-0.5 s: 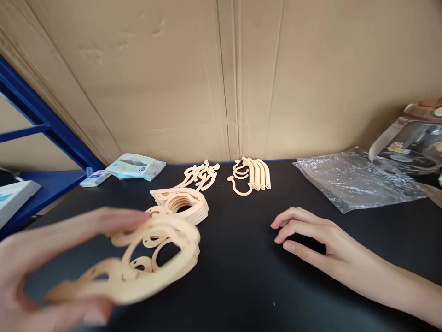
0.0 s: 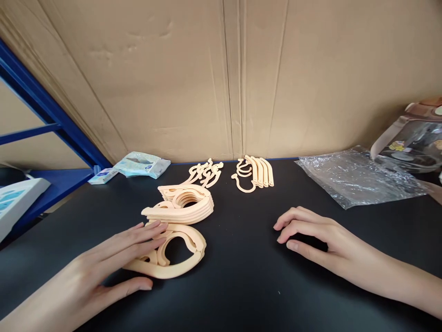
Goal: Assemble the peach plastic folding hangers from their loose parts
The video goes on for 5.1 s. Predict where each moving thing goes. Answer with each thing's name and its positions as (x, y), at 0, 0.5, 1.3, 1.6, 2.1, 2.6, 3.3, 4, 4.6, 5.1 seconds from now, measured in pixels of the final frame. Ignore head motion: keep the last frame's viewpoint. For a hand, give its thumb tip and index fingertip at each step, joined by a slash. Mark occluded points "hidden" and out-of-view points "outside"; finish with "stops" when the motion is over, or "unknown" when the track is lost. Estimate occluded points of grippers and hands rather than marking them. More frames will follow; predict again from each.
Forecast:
peach notched hanger end piece: hidden hidden hidden hidden hidden hidden (208, 137) (272, 223) (264, 227) (285, 245)
peach notched hanger end piece: hidden hidden hidden hidden hidden hidden (202, 151) (280, 229) (268, 239) (289, 263)
peach curved hanger arm: hidden hidden hidden hidden hidden hidden hidden hidden (265, 158) (287, 213)
peach curved hanger arm: hidden hidden hidden hidden hidden hidden hidden hidden (262, 161) (287, 219)
right hand: (288, 242)/(283, 250) (233, 302)/(203, 277) (205, 314)/(189, 272) (206, 314)/(190, 270) (261, 236)/(248, 224) (314, 238)/(297, 228) (312, 239)/(295, 229) (256, 170)/(265, 164) (267, 168)/(270, 159) (301, 219)/(309, 218)

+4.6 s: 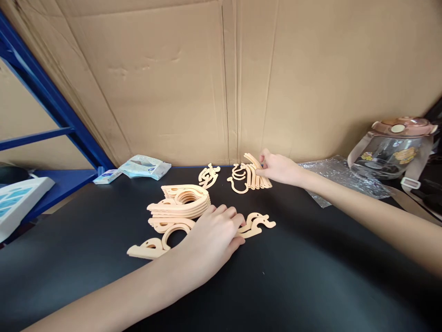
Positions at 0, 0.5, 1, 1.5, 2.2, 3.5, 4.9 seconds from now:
peach notched hanger end piece: (253, 219) (268, 233) (266, 232) (264, 230) (263, 230) (261, 229) (259, 233)
peach notched hanger end piece: (256, 229) (271, 246) (268, 247) (265, 241) (264, 240) (264, 239) (263, 244)
peach curved hanger arm: (256, 163) (271, 207) (269, 209) (268, 208) (268, 208) (271, 210) hidden
peach curved hanger arm: (253, 165) (272, 212) (269, 214) (269, 213) (269, 213) (292, 226) (291, 224)
peach plastic hanger hook: (237, 188) (237, 188) (237, 188) (237, 188) (237, 188) (237, 188) (252, 210)
left hand: (241, 235)/(239, 235) (258, 258)/(261, 249) (252, 249)/(251, 253) (250, 249)/(255, 249) (252, 247)/(255, 244) (252, 249)/(259, 247) (247, 221)/(251, 216)
right hand: (257, 171)/(260, 164) (283, 213)/(289, 212) (283, 215)/(277, 208) (283, 236)/(287, 235) (283, 239)/(283, 227) (286, 221)/(287, 222) (268, 205)/(271, 210)

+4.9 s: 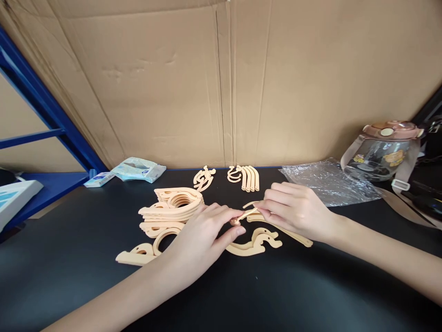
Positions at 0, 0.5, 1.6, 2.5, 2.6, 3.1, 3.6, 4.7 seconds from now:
peach curved hanger arm: hidden (268, 214) (270, 214) (271, 216) (271, 215) (271, 211) (267, 210) (287, 214)
peach curved hanger arm: (284, 229) (284, 229) (275, 220) (274, 222) (274, 222) (274, 216) hidden (285, 219)
peach plastic hanger hook: (247, 213) (236, 211) (242, 213) (242, 214) (242, 213) (244, 213) (280, 209) (293, 195)
left hand: (240, 225)/(245, 220) (239, 226)/(230, 228) (242, 231)/(246, 232) (241, 227)/(246, 217) (245, 229)/(247, 220) (244, 228)/(243, 230) (266, 238)/(271, 243) (237, 211)/(249, 209)
right hand: (261, 209)/(264, 214) (284, 215)/(291, 220) (281, 221)/(275, 220) (279, 224)/(274, 222) (279, 224)/(273, 222) (280, 219)/(276, 216) (278, 233)/(261, 226) (285, 214)/(275, 202)

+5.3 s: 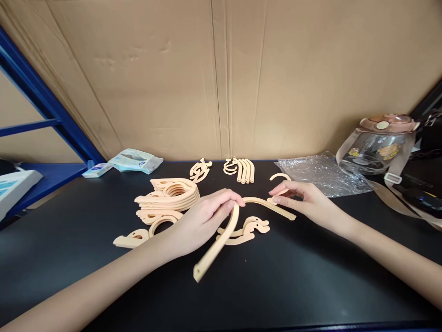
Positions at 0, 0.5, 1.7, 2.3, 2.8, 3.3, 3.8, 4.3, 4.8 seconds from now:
peach curved hanger arm: (221, 242) (238, 217) (248, 238) (203, 238) (206, 242) (209, 247) (212, 244) (230, 250) (259, 226)
peach curved hanger arm: (271, 206) (271, 206) (271, 206) (258, 201) (255, 216) (256, 220) (255, 224) (246, 193) (265, 182)
peach plastic hanger hook: (282, 184) (258, 195) (259, 208) (219, 184) (229, 192) (237, 197) (235, 194) (237, 197) (262, 190)
left hand: (234, 203)/(242, 209) (246, 221)/(247, 234) (251, 241)/(245, 259) (227, 199)/(236, 202) (233, 205)/(246, 206) (240, 215)/(254, 211) (243, 220)/(252, 211) (257, 233)/(262, 244) (242, 232)/(252, 230)
right hand: (273, 198)/(270, 198) (253, 209)/(251, 203) (251, 226)/(250, 224) (261, 203)/(261, 201) (257, 220)/(254, 217) (258, 226)/(255, 223) (259, 228)/(253, 225) (262, 208)/(262, 186) (271, 191)/(270, 189)

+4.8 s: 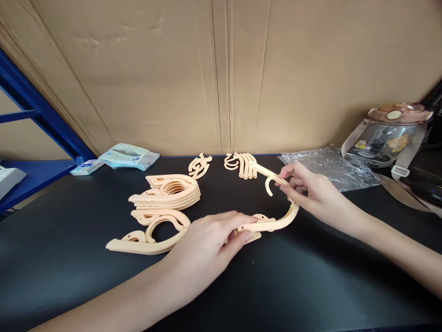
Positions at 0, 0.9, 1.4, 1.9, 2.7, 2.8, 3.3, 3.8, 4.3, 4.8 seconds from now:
peach notched hanger end piece: hidden (247, 221) (245, 227) (246, 224) (248, 227) (248, 227) (244, 229) (240, 230) (232, 209) (243, 201)
peach curved hanger arm: (269, 226) (279, 211) (277, 220) (275, 221) (274, 225) (274, 226) (273, 229) (276, 231) (264, 221) (265, 226)
peach curved hanger arm: (274, 177) (263, 198) (260, 198) (257, 201) (255, 205) (255, 205) (254, 209) (269, 198) (262, 200) (262, 195)
peach plastic hanger hook: (271, 185) (269, 197) (267, 203) (266, 205) (263, 209) (263, 209) (265, 214) (270, 206) (271, 209) (269, 205)
left hand: (251, 233)/(261, 230) (235, 218)/(240, 222) (253, 229)/(236, 233) (247, 225)/(237, 242) (253, 231)/(237, 242) (256, 233)/(236, 238) (251, 236)/(236, 237) (244, 229)/(232, 235) (242, 219)/(240, 220) (239, 219)/(247, 227)
right hand: (279, 187)/(278, 185) (269, 216)/(268, 218) (270, 225)/(270, 225) (270, 230)/(272, 229) (268, 233)/(268, 232) (267, 232)/(268, 232) (267, 234)/(265, 233) (269, 207)/(264, 205) (269, 229)/(259, 211) (269, 231)/(257, 207)

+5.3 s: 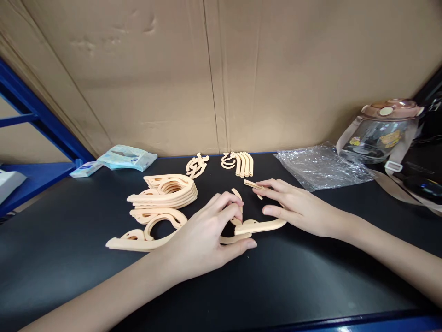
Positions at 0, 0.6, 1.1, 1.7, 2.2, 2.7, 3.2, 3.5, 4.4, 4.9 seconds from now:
peach notched hanger end piece: (238, 205) (253, 216) (252, 219) (245, 200) (228, 187) (226, 186) (219, 188) stops
peach notched hanger end piece: (242, 237) (242, 237) (242, 237) (242, 237) (233, 250) (302, 267) (308, 259) (304, 212) (300, 235) (299, 239)
peach curved hanger arm: (261, 227) (252, 224) (252, 223) (242, 214) (221, 193) (219, 189) (211, 194) (212, 193) stops
peach curved hanger arm: (259, 187) (260, 189) (260, 195) (266, 221) (244, 225) (254, 224) (259, 221) (260, 224) (262, 229) (266, 235)
peach plastic hanger hook: (260, 196) (255, 193) (252, 201) (256, 206) (236, 199) (233, 196) stops
left hand: (249, 240)/(242, 231) (237, 229)/(253, 218) (222, 211)/(246, 204) (246, 225)/(249, 210) (234, 209)/(235, 192) (225, 212)/(228, 216) (260, 235)/(264, 204) (258, 227)/(266, 230) (269, 233)/(279, 223) (275, 240)/(281, 241)
right hand: (263, 211)/(248, 192) (266, 196)/(251, 191) (268, 204)/(250, 198) (259, 210)/(260, 206) (253, 252)/(254, 236) (285, 226)/(284, 239) (283, 244)/(296, 244) (296, 222)/(304, 225) (297, 246)/(303, 247) (295, 259)/(303, 252)

